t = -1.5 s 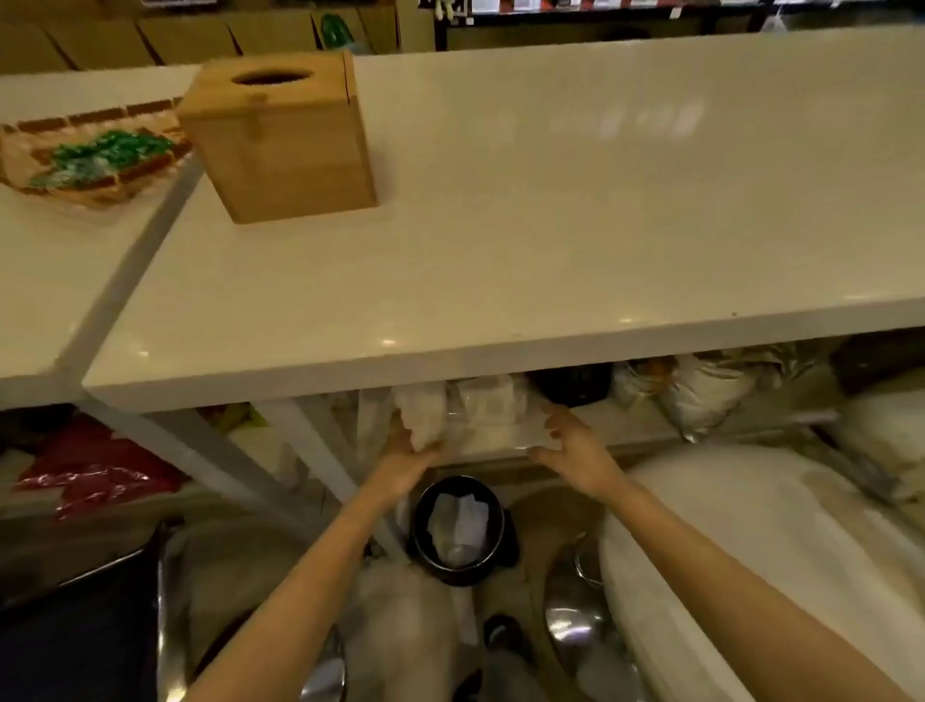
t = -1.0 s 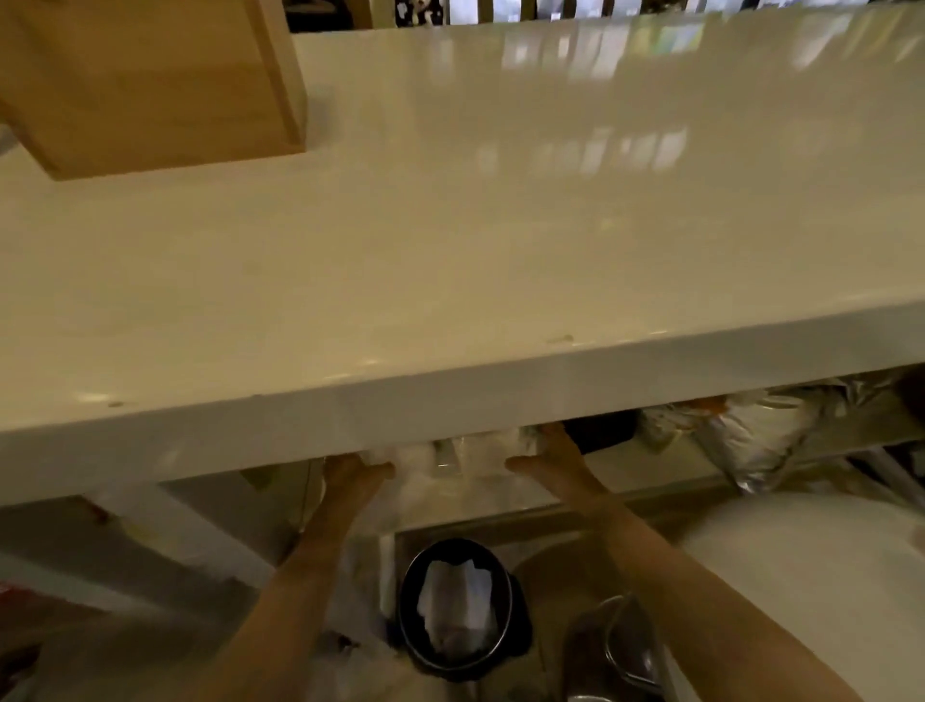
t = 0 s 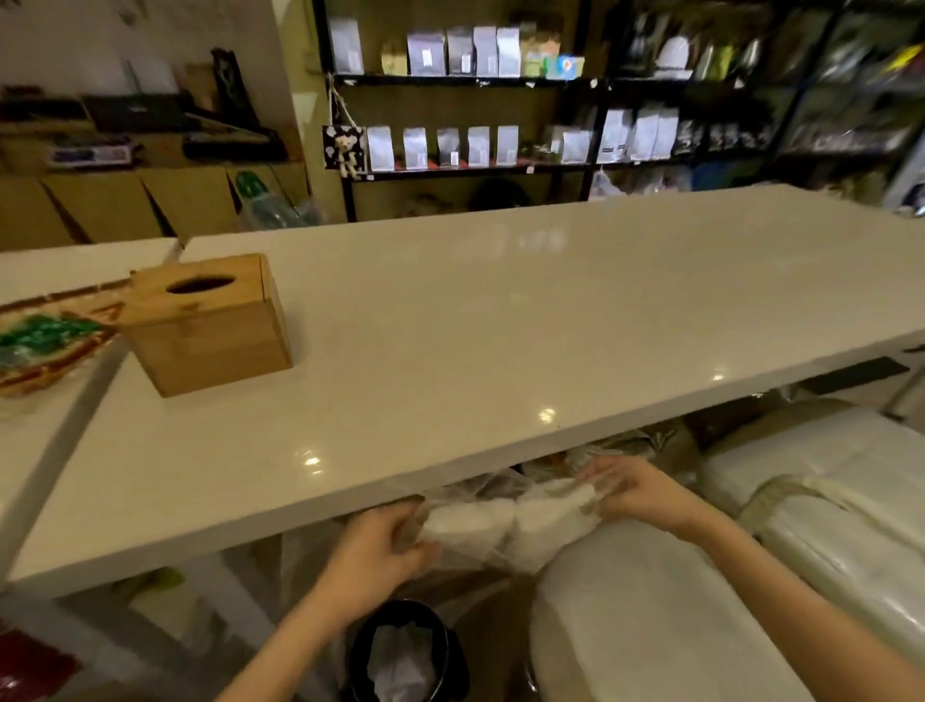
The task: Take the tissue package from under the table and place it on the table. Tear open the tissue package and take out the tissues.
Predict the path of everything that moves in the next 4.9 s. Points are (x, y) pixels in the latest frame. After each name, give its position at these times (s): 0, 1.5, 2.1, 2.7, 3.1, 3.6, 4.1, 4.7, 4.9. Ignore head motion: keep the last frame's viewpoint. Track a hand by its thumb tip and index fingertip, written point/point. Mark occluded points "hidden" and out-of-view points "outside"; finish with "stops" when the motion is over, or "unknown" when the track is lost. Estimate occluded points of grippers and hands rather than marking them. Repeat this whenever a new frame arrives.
clear plastic bag: (503, 528) (436, 335) (445, 345) (450, 334) (425, 345) (422, 334) (433, 365) (423, 341) (423, 341)
stack of white tissues: (468, 527) (353, 281) stops
stack of white tissues: (555, 521) (444, 279) stops
left hand: (440, 549)/(446, 529) (460, 261)/(458, 260) (458, 246)/(477, 286) (416, 278)/(411, 285) (378, 256)/(386, 269) (308, 222)/(376, 268) (422, 298)/(407, 300) (422, 325)/(398, 299) (406, 315)/(391, 290)
right hand: (586, 519)/(571, 498) (498, 280)/(503, 287) (501, 282)/(503, 282) (513, 262)/(521, 237) (399, 282)/(397, 279) (417, 270)/(410, 272) (482, 431)/(461, 422) (459, 324)/(468, 296) (452, 312)/(454, 304)

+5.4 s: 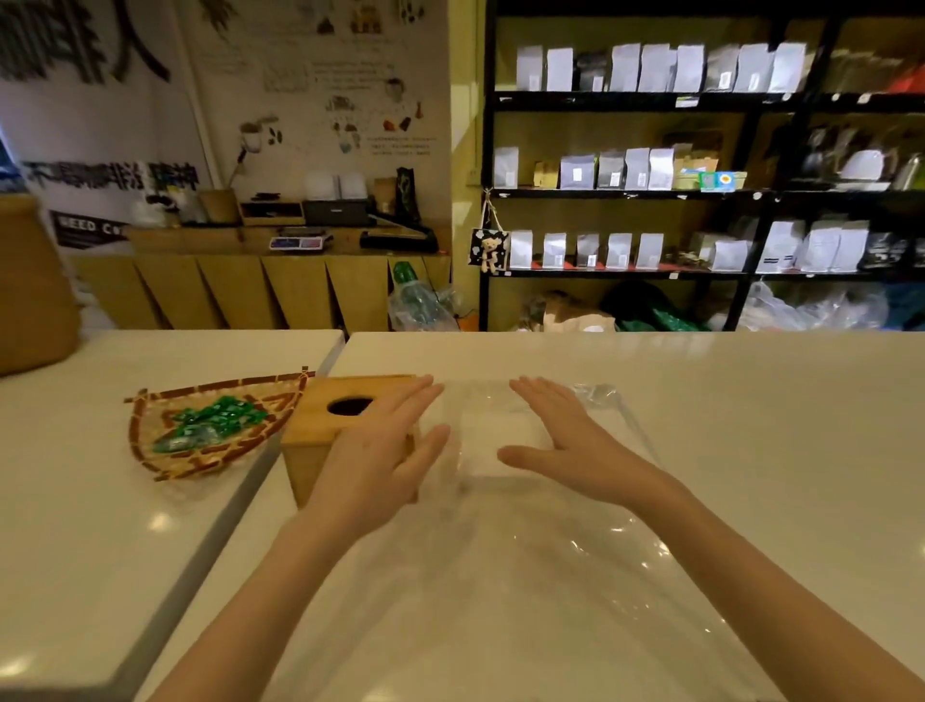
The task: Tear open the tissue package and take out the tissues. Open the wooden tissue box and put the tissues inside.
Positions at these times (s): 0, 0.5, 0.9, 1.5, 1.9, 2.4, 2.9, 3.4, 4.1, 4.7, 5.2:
clear plastic bag: (556, 536) (556, 536) (556, 536) (556, 536) (556, 536) (556, 536) (576, 514) (591, 506) (570, 485) (555, 492) (560, 498)
stack of white tissues: (494, 437) (494, 437) (494, 437) (494, 437) (494, 437) (494, 437) (494, 437) (494, 437) (520, 466) (623, 592) outside
wooden tissue box lid: (350, 408) (354, 409) (348, 409) (359, 352) stops
left hand: (452, 421)/(447, 369) (336, 446)/(329, 391) (325, 446)/(329, 391) (321, 341)/(324, 341) (329, 359)/(319, 337) (506, 475)/(523, 430) (565, 589)/(570, 523) (582, 517)/(594, 493) (514, 404)/(508, 407) (501, 456)/(506, 433) (504, 449)/(509, 438)
right hand: (494, 448)/(504, 375) (373, 442)/(389, 383) (370, 439)/(377, 385) (391, 335)/(383, 361) (393, 344)/(386, 358) (521, 420)/(559, 390) (537, 441)/(561, 406) (621, 496)/(607, 512) (511, 501)/(510, 452) (658, 695)/(618, 589) outside/(770, 679)

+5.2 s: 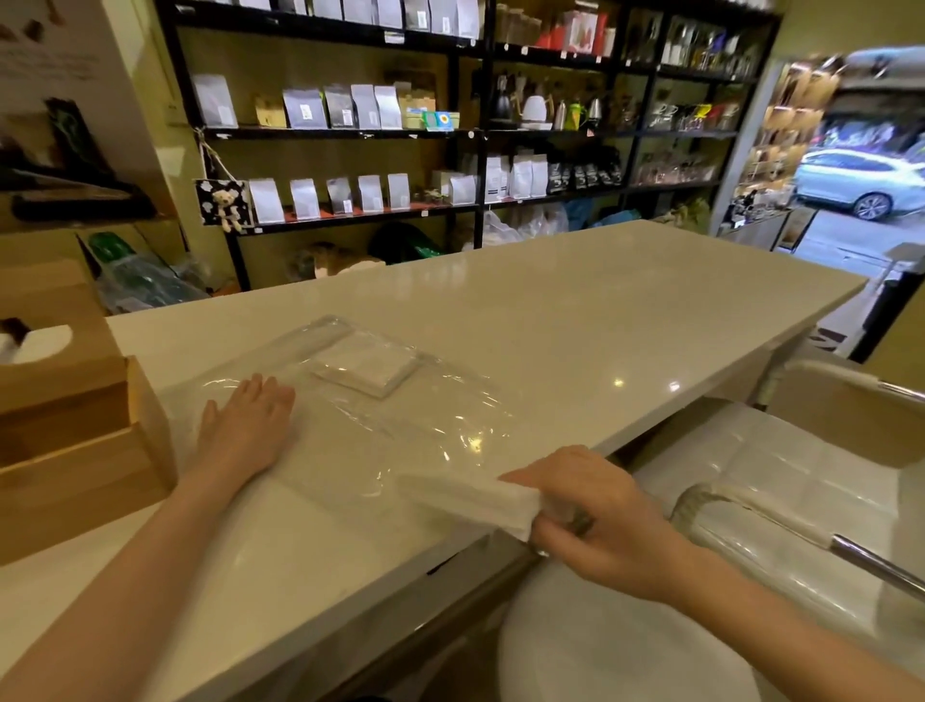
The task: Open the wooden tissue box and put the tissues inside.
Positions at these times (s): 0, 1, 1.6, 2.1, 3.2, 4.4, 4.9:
stack of white tissues: (470, 501) (99, 373) outside (11, 402) (52, 440) (62, 448) hidden
left hand: (276, 402)/(282, 391) (25, 316)/(127, 345) outside outside outside outside (265, 337)/(256, 333)
right hand: (515, 514)/(490, 474) (205, 376)/(141, 346) (78, 308)/(52, 348) (73, 351)/(78, 347) (109, 380)/(92, 386) (123, 425)/(126, 420) (241, 330)/(239, 339)

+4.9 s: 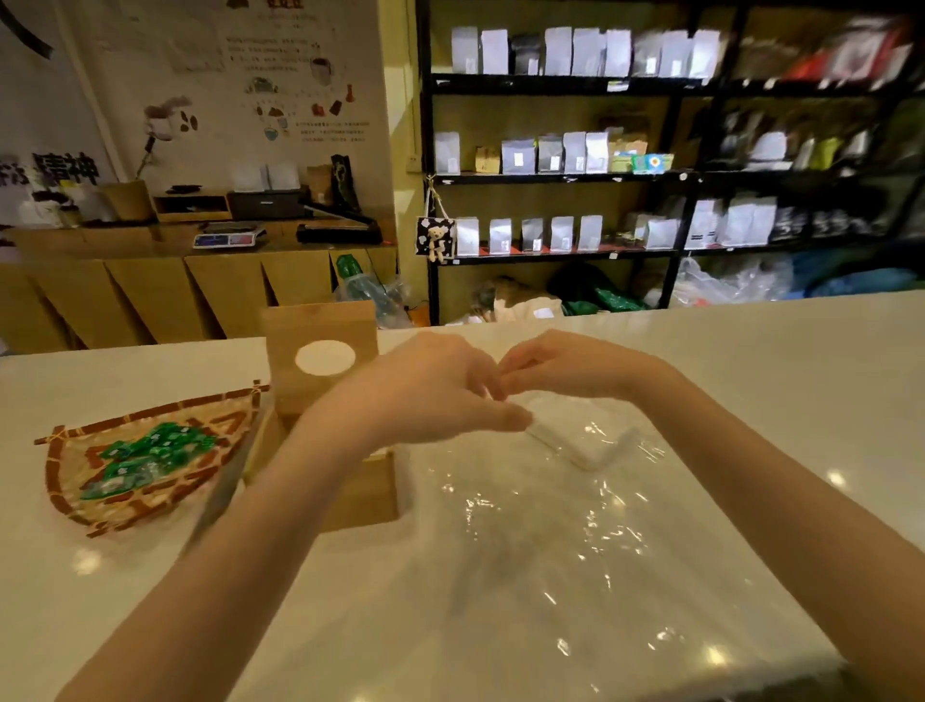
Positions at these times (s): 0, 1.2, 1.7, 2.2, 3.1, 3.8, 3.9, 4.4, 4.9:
clear plastic bag: (556, 521) (571, 504) (541, 505) (536, 497) (570, 505) (554, 491) stops
stack of white tissues: (578, 427) (578, 427) (578, 424) (663, 519) (808, 477) (408, 408) (383, 400) (337, 392) (327, 412)
left hand: (537, 412)/(515, 398) (665, 421)/(664, 395) (516, 424)/(524, 396) (520, 432)/(534, 408) (606, 417)/(589, 445) (383, 380)/(390, 393) (353, 392)/(358, 392) (312, 373)/(317, 374) (294, 371)/(292, 381)
right hand: (490, 385)/(482, 391) (630, 507)/(619, 451) (569, 465)/(577, 424) (661, 610)/(650, 511) (846, 480)/(855, 476) (446, 427)/(405, 384) (424, 406)/(406, 327) (376, 352)/(369, 366) (369, 374)/(368, 383)

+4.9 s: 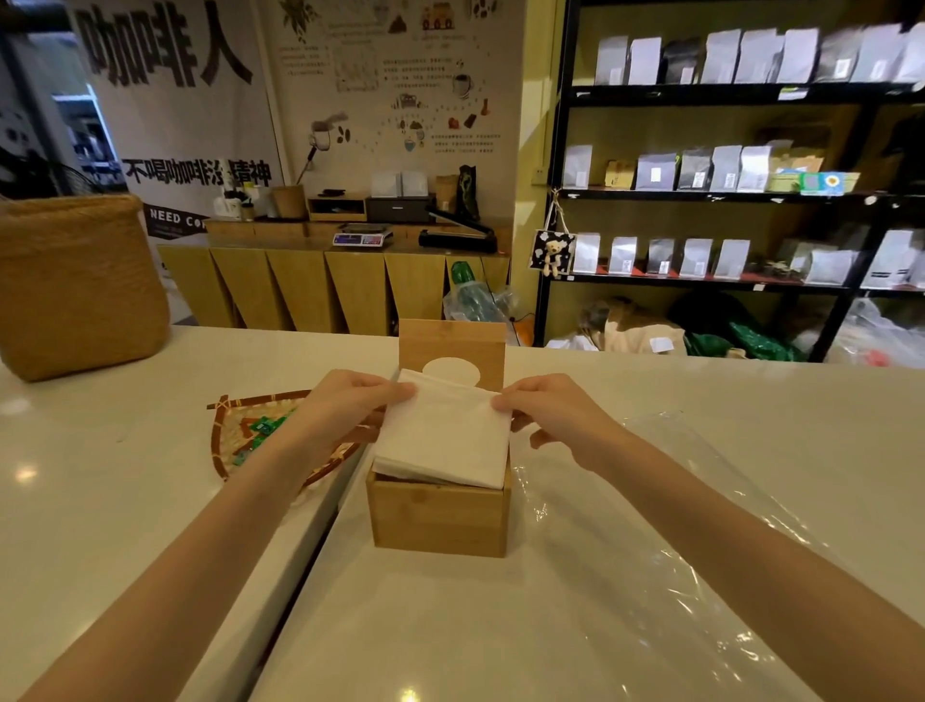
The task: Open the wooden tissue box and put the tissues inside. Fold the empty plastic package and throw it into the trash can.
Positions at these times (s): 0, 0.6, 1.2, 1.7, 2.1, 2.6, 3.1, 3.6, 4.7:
clear plastic bag: (672, 564) (672, 564) (672, 564) (672, 564) (672, 564) (672, 564) (672, 564) (672, 564) (707, 590)
stack of white tissues: (445, 431) (446, 450) (442, 462) (441, 463) (439, 464) (445, 462) (445, 462) hidden hidden
wooden tissue box lid: (451, 366) (451, 366) (451, 366) (451, 366) (451, 366) (451, 374) (439, 416) (444, 444) (444, 445)
left hand: (419, 385)/(415, 393) (417, 424)/(404, 436) (404, 429)/(397, 415) (397, 470)/(408, 456) (397, 468)/(406, 453) (415, 386)/(425, 303) (427, 433)/(415, 393) (425, 485)/(418, 429) (624, 549)/(581, 461)
right hand: (490, 399)/(487, 407) (484, 415)/(481, 415) (479, 420)/(472, 407) (489, 470)/(490, 453) (488, 473)/(489, 468) (489, 378)/(484, 310) (484, 429)/(473, 410) (494, 489)/(485, 458) (809, 536)/(828, 515)

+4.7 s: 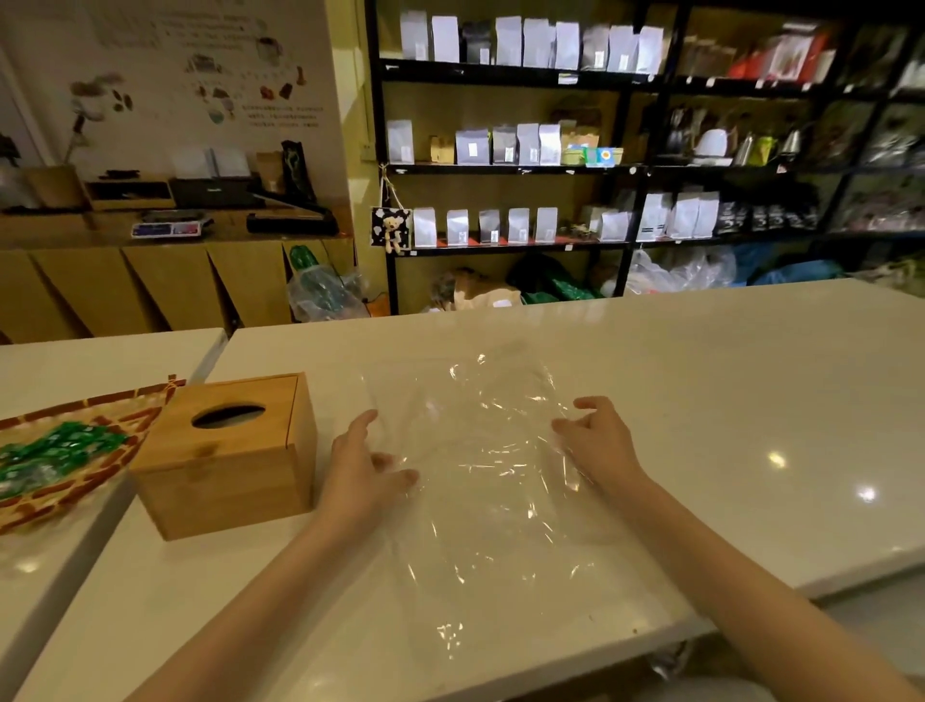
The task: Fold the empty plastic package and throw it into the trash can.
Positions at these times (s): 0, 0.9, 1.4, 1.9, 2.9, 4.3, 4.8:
clear plastic bag: (484, 485) (501, 490) (510, 481) (517, 411) (567, 433) outside outside
left hand: (418, 472)/(379, 407) (404, 443)/(391, 411) (447, 370)/(448, 359) (368, 345)/(451, 376) (499, 386)/(510, 387) outside outside
right hand: (556, 424)/(570, 407) (599, 423)/(581, 394) (544, 410)/(533, 393) (558, 373)/(551, 369) (601, 392)/(597, 394) outside outside

